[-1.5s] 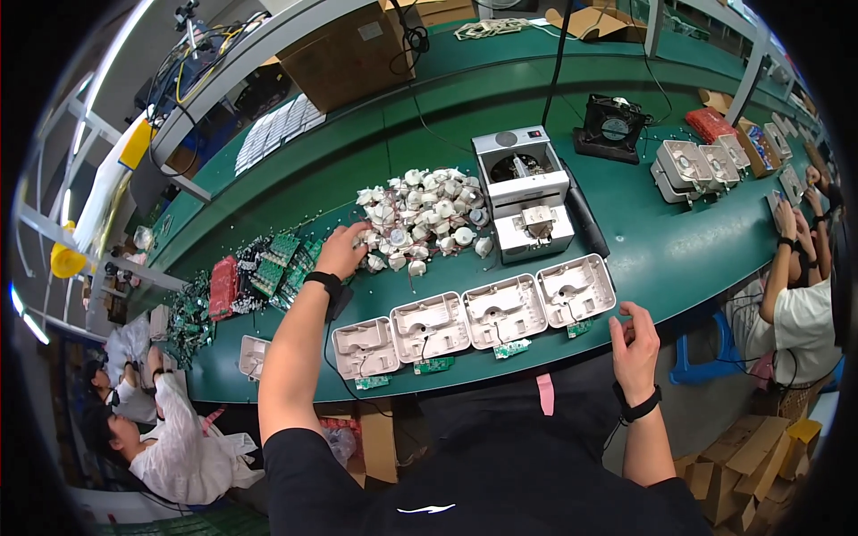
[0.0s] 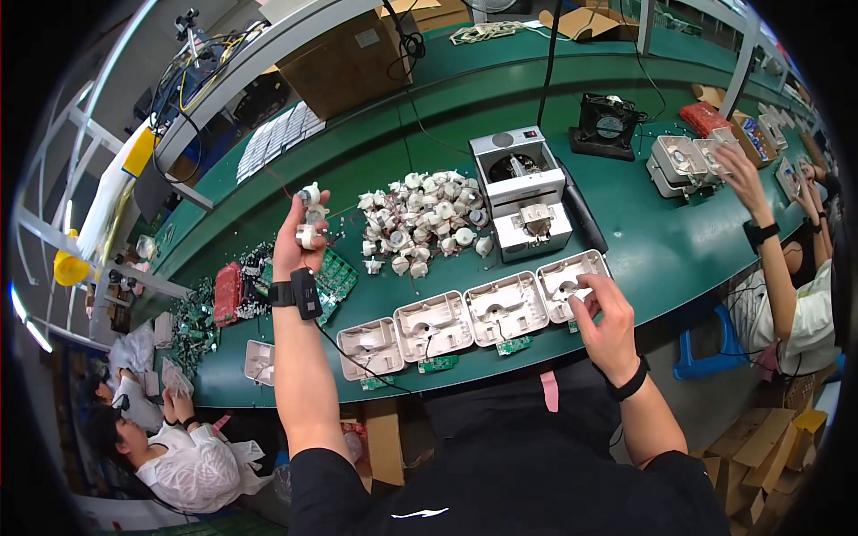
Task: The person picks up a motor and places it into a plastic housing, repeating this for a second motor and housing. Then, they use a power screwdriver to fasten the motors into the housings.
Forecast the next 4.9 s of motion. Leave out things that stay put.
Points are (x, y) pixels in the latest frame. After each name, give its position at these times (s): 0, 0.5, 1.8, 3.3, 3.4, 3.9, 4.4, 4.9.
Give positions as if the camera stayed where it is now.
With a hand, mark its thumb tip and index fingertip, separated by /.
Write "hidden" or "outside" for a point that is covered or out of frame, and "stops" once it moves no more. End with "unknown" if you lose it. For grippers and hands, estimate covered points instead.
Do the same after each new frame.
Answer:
small round wired motor: hidden hidden (522, 360) (584, 292) (582, 292) (565, 292) stops
small round wired motor: hidden hidden hidden hidden hidden hidden (529, 361) (506, 365)
left hand: (291, 197)/(313, 190) (468, 312)/(467, 297) (522, 378)/(515, 343) (572, 347)/(570, 308) (573, 347)/(569, 312) (573, 344)/(568, 314) (542, 375)/(539, 347) (513, 381)/(521, 356)
right hand: (577, 301)/(583, 283) (476, 312)/(472, 284) (526, 408)/(526, 384) (597, 300)/(593, 281) (595, 299)/(590, 280) (583, 305)/(569, 290) (603, 296)/(589, 278) (527, 367)/(522, 354)

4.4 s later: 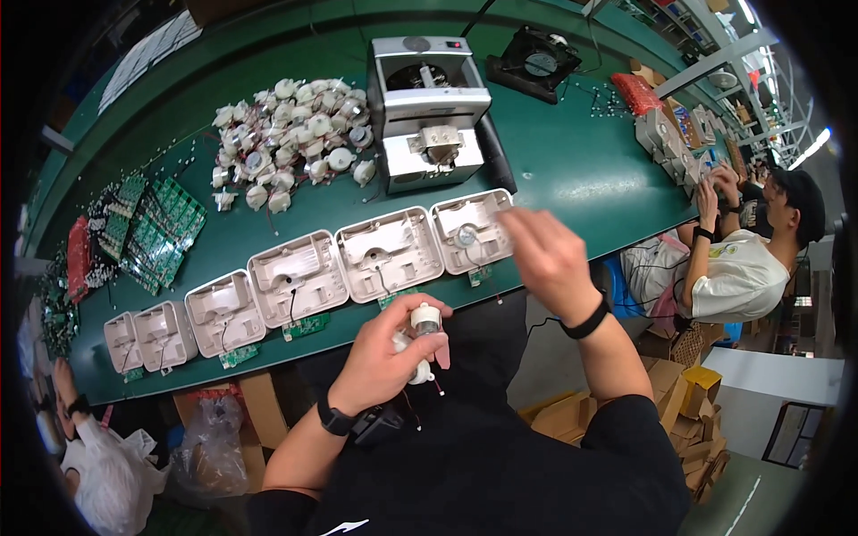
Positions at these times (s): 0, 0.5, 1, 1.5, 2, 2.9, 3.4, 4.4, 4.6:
small round wired motor: (425, 322) (399, 330) (407, 350) (395, 339) (378, 262) stops
small round wired motor: hidden hidden hidden hidden (347, 379) (354, 353) (345, 367) (328, 294) (314, 287)
small round wired motor: hidden hidden hidden hidden (372, 375) (337, 367) (335, 372) hidden hidden
left hand: (442, 339)/(435, 301) (407, 348)/(413, 313) (392, 351)/(409, 331) (376, 343)/(387, 328) (326, 350)/(351, 347) (351, 372)/(336, 325) (348, 377)/(332, 328) (320, 343)/(306, 309) (321, 335)/(300, 305)
right hand: (515, 245)/(502, 224) (425, 331)/(420, 317) (421, 331)/(421, 322) (409, 355)/(398, 325) (397, 275)/(384, 254) (371, 381)/(351, 338) (365, 373)/(328, 351) (330, 313)/(336, 285) (317, 307)/(320, 280)

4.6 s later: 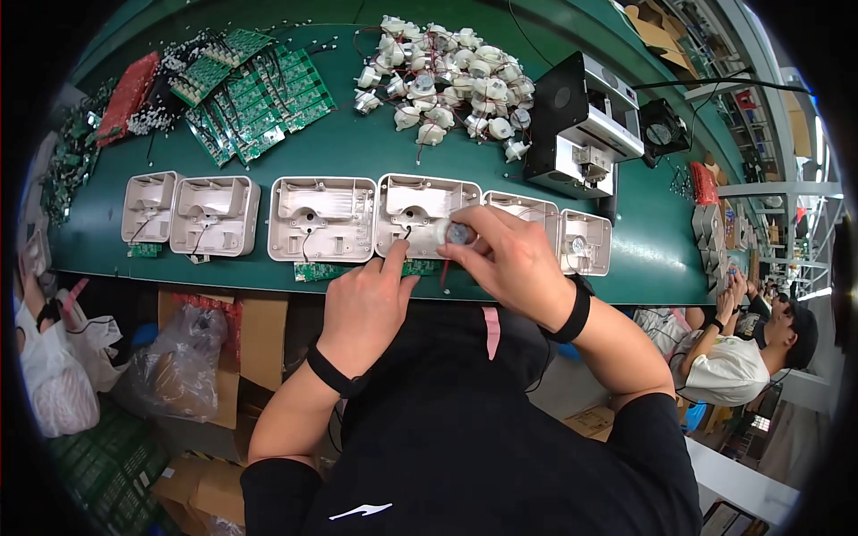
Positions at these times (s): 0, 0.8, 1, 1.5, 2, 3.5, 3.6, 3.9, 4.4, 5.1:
black electric screwdriver: (609, 201) (609, 201) (609, 201) (609, 201) (609, 201) (666, 182) (679, 194) (702, 177) (693, 203) (658, 247)
small round wired motor: (454, 233) (410, 223) (426, 216) stops
small round wired motor: hidden (365, 306) (348, 334) (382, 314) (405, 327) (405, 215) stops
left hand: (410, 282)/(402, 244) (415, 305)/(380, 254) (366, 344)/(355, 266) (343, 297)/(371, 275) (394, 337)/(388, 301) (282, 246)/(253, 205) (285, 246)/(256, 206) (286, 226)/(250, 197) (289, 219)/(261, 207) (271, 223)/(241, 210)
right hand: (445, 253)/(463, 229) (420, 236)/(425, 222) (390, 305)/(399, 276) (396, 318)/(392, 314) (408, 333)/(403, 316) (674, 169)/(662, 161) (693, 175)/(681, 166) (728, 161)/(716, 151) (703, 179)/(694, 174) (659, 230)/(665, 222)

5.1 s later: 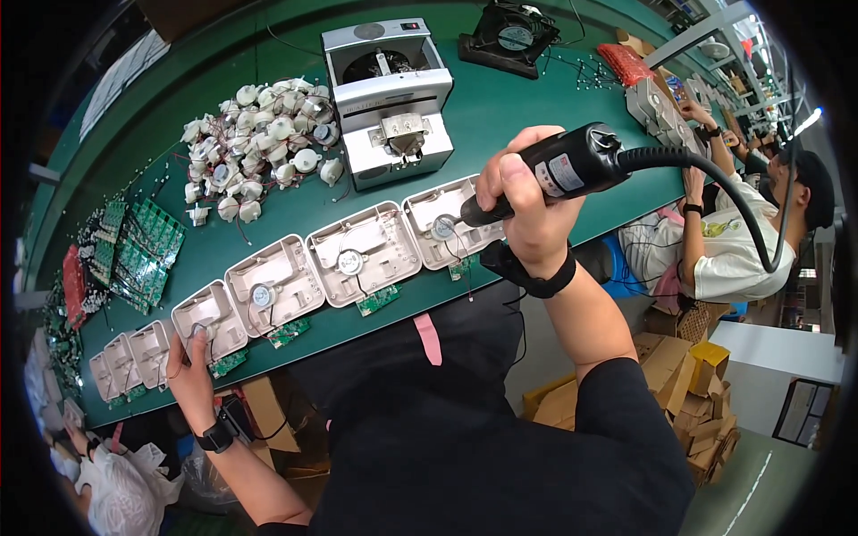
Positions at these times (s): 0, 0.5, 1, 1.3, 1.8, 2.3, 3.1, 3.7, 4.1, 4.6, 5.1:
black electric screwdriver: (547, 174) (532, 169) (546, 140) (567, 102) (554, 99) (538, 141) (536, 84) (493, 163) (449, 180) (438, 252) (462, 165)
white plastic housing: (449, 222) (449, 222) (449, 222) (449, 222) (449, 222) (449, 222) (449, 222) (449, 222) (449, 222) (449, 222) (463, 202)
left hand: (198, 335)/(182, 331) (196, 333)/(179, 331) (211, 316)/(198, 311) (216, 314)/(200, 310) stops
right hand: (503, 162)/(514, 145) (480, 164)/(495, 144) (508, 129)/(518, 122) (516, 78)/(513, 69) (506, 63)/(502, 51) (503, 124)/(507, 112) (490, 49)/(489, 43) (441, 144)/(441, 123) (401, 179)/(412, 150) (402, 251)/(422, 205) (423, 156)/(428, 127)

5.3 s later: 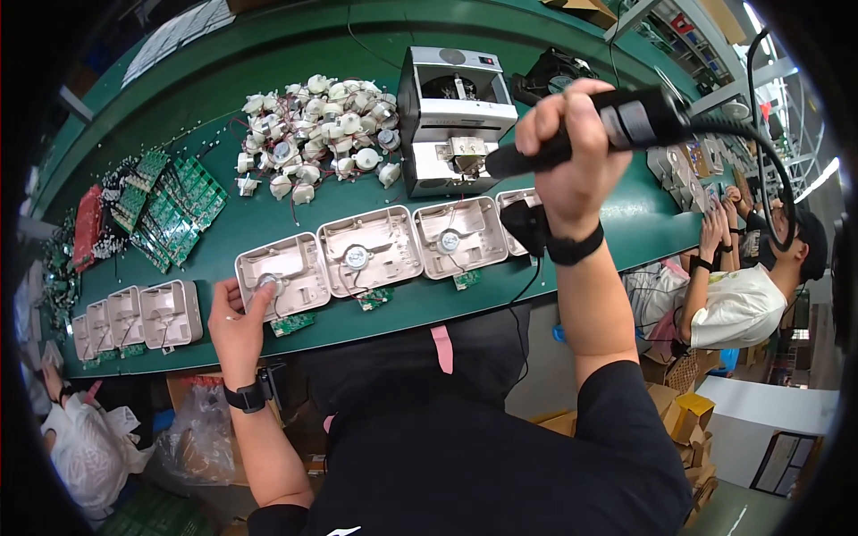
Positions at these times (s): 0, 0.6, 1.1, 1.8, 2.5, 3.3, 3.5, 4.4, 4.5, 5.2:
black electric screwdriver: (590, 133) (561, 207) (548, 211) (558, 101) (500, 222) (501, 211) (497, 215) (542, 189) (513, 211) (458, 214)
small round wired motor: (449, 240) hidden hidden (493, 246) stops
small round wired motor: (355, 256) (410, 253) stops
small round wired motor: (268, 284) (307, 271) stops
white plastic housing: (520, 214) hidden hidden hidden (572, 238) stops
white plastic housing: (460, 236) (500, 244) stops
white plastic housing: (370, 251) (423, 249) stops
white plastic housing: (283, 276) (329, 266) stops
left hand: (266, 286)/(246, 280) (297, 281)/(264, 260) (299, 281)/(266, 260) (317, 275)/(280, 252) (327, 275)/(290, 248) (323, 272)/(289, 245) (324, 271)/(289, 243) (327, 273)/(289, 247) stops
right hand: (564, 100)/(561, 89) (525, 192)/(531, 172) (505, 202)/(519, 182) (537, 73)/(536, 68) (446, 222)/(466, 193) (452, 211)/(467, 186) (448, 214)/(464, 187) (517, 160)/(510, 137) (477, 210)/(478, 167) (401, 225)/(422, 192)

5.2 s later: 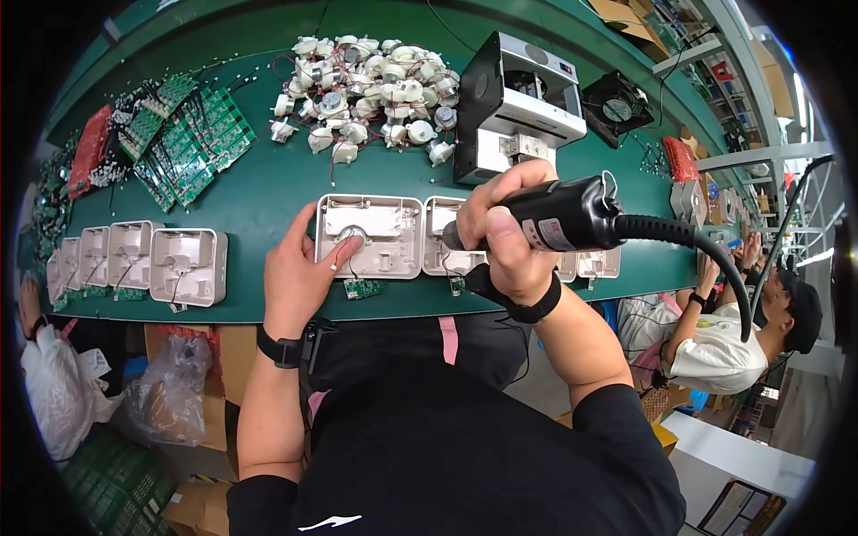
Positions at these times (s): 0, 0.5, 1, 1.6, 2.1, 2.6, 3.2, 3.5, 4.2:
black electric screwdriver: (539, 218) (675, 164) (627, 165) (432, 191) (630, 184) (624, 153) (358, 209) (358, 227) (417, 197)
left hand: (357, 243)/(315, 207) (354, 238)/(316, 204) (355, 236)/(317, 202) (360, 243)/(321, 206) (352, 244)/(314, 201) (364, 244)/(326, 192) (372, 251)/(334, 197) (374, 249)/(335, 195) (362, 251)/(318, 203)
right hand: (480, 216)/(502, 185) (680, 126)/(670, 116) (621, 127)/(608, 116) (360, 206)/(381, 165) (619, 147)/(611, 130) (627, 112)/(609, 107) (293, 231)/(315, 167) (296, 250)/(320, 185) (341, 191)/(367, 140)

